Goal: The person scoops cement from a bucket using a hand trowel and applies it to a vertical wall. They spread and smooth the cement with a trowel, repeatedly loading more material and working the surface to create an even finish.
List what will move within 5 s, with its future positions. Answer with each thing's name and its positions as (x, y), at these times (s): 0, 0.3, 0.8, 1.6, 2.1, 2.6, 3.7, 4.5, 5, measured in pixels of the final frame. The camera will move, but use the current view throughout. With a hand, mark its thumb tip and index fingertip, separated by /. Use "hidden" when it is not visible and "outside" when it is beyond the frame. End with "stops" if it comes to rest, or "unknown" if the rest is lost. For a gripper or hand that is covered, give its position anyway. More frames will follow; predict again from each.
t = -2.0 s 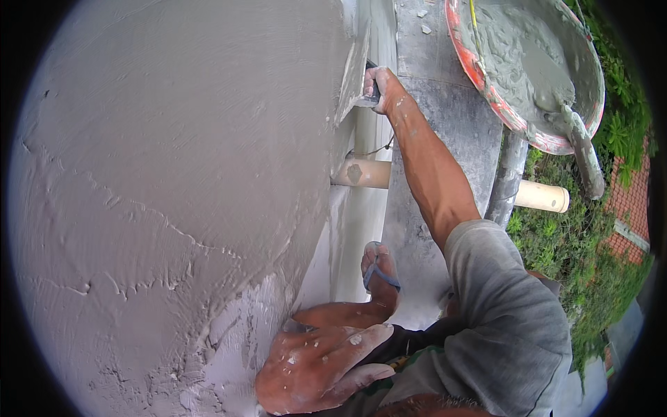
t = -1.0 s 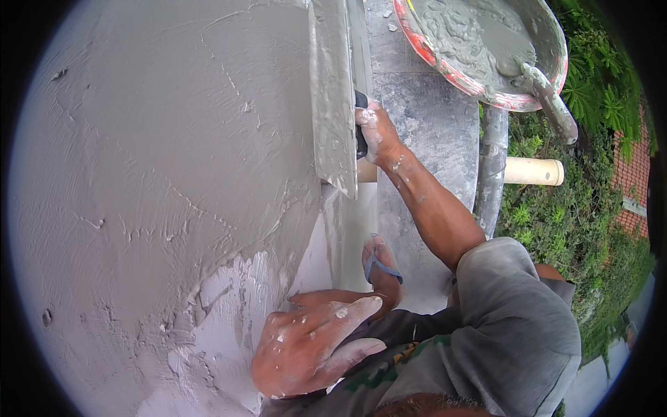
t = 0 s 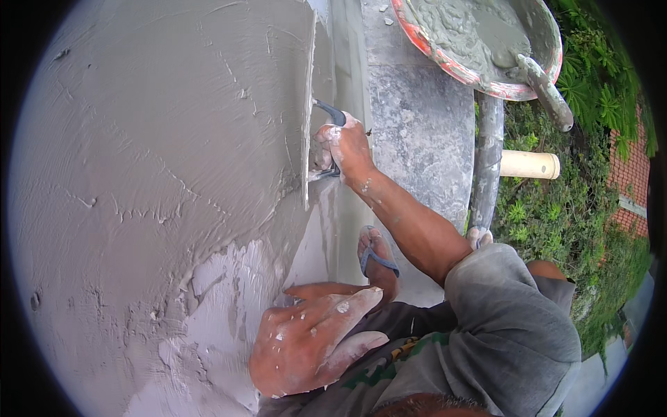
long flat plastering trowel with dark handle: (312, 120) (346, 136) (321, 93) (215, 157) (80, 380) (344, 98) (127, 394) outside (160, 135)
left hand: (380, 342)/(371, 295) (378, 337)/(376, 287) (382, 352)/(375, 308) (394, 383)/(379, 363) (393, 376)/(383, 364) (383, 372)/(367, 349) (403, 368)/(386, 347) (379, 357)/(374, 322) (383, 351)/(368, 318)
right hand: (320, 132)/(322, 131) (353, 143)/(353, 145) (332, 97)/(334, 97) (247, 186)/(257, 159) (128, 379)/(113, 347) (348, 94)/(349, 93) (162, 373)/(141, 345) outside (203, 109)/(230, 105)

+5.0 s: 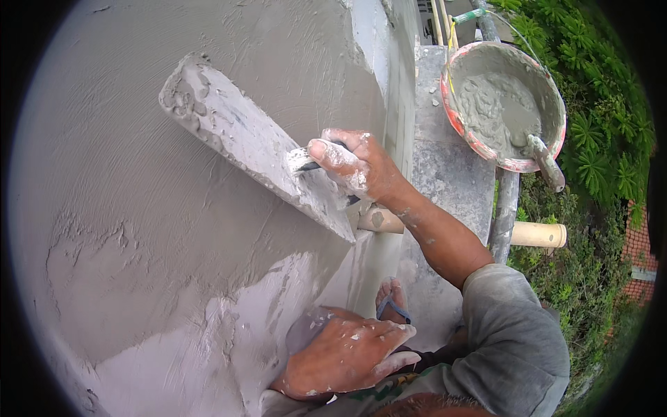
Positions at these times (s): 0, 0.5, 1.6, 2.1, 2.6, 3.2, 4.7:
long flat plastering trowel with dark handle: (266, 151) (373, 120) (167, 262) (295, 17) (280, 75) (333, 14) (377, 210)
left hand: (414, 359)/(402, 333) (410, 358)/(406, 330) (421, 365)/(414, 336) (422, 369)/(412, 337) (418, 359)/(403, 330) (417, 363)/(404, 333) outside/(350, 405)
right hand: (313, 144)/(325, 148) (381, 124)/(382, 127) (262, 277)/(243, 243) (310, 2)/(309, 6) (295, 57)/(294, 50) (338, 6)/outside (386, 207)/(371, 204)

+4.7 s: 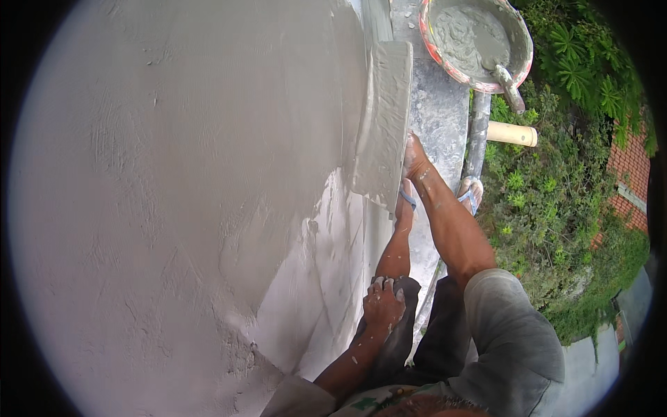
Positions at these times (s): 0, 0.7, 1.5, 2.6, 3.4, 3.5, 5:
long flat plastering trowel with dark handle: (382, 127) (353, 72) (282, 258) (345, 122) (286, 278) (282, 266) (266, 271)
left hand: (400, 292)/(388, 280) (401, 285)/(389, 277) (403, 284)/(394, 275) (402, 283)/(391, 273) (397, 286)/(387, 272) (397, 286)/(388, 272) (387, 299)/(380, 288)
right hand: (389, 125)/(377, 123) (363, 76)/(359, 73) (319, 285)/(315, 270) (356, 134)/(351, 129) (292, 326)/(292, 309) (290, 307)/(293, 292) (288, 310)/(284, 300)

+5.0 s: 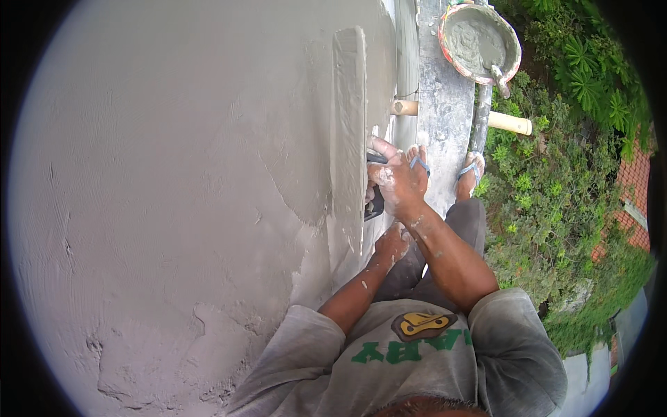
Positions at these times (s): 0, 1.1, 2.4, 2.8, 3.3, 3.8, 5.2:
long flat plastering trowel with dark handle: (350, 146) (329, 168) (287, 233) (293, 166) (310, 111) (263, 273) (322, 39)
right hand: (359, 174)/(357, 167) (341, 196)/(338, 185) (334, 242)/(327, 228) (309, 197)/(310, 184) (329, 135)/(325, 118) (320, 268)/(308, 254) (340, 33)/(340, 36)

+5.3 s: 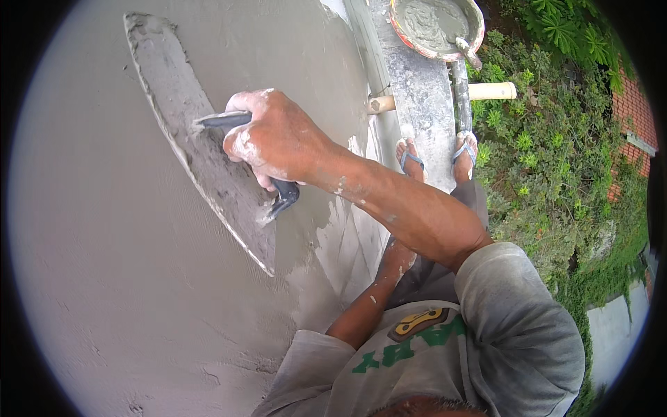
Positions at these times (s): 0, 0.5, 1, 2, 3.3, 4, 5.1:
long flat plastering trowel with dark handle: (203, 146) (344, 184) (129, 188) (168, 18) (121, 24) (260, 61) (60, 106)
left hand: (414, 243)/(411, 236) (412, 240)/(408, 232) (408, 233)/(403, 224) (402, 223)/(398, 216) (404, 226)/(399, 220) (397, 219)/(392, 211) (392, 218)/(385, 208)
right hand: (241, 144)/(246, 141) (349, 191)/(347, 187) (180, 185)/(183, 179) (167, 5)/(215, 19) outside/(128, 9) (262, 33)/(283, 61) unknown

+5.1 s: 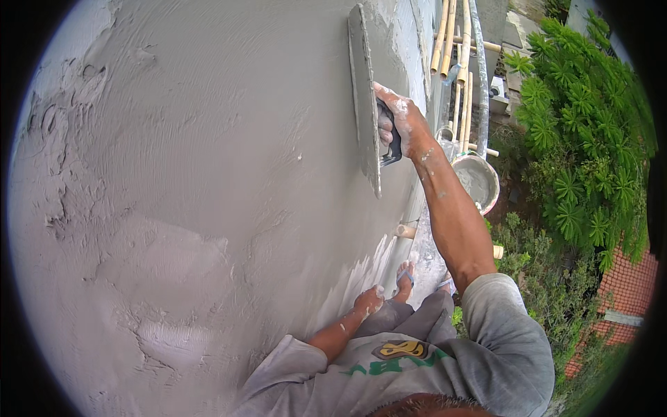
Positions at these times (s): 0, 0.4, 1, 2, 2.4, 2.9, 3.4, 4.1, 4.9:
long flat plastering trowel with dark handle: (367, 104) (290, 244) (302, 185) (373, 63) (305, 234) (353, 104) (379, 119) (336, 169) (384, 25)
left hand: (383, 296)/(379, 291) (380, 294)/(378, 286) (386, 271)/(382, 263) (385, 284)/(383, 279) (382, 284)/(380, 278) (384, 269)/(382, 264) (396, 275)/(394, 267) (379, 295)/(377, 287) (376, 292)/(375, 285)
right hand: (377, 91)/(379, 114) (313, 253)/(327, 254) (325, 159)/(327, 181) (390, 77)/(378, 71) (331, 266)/(322, 252) (367, 111)/(364, 105) (382, 136)/(369, 118) (350, 195)/(341, 182) (394, 31)/(383, 21)

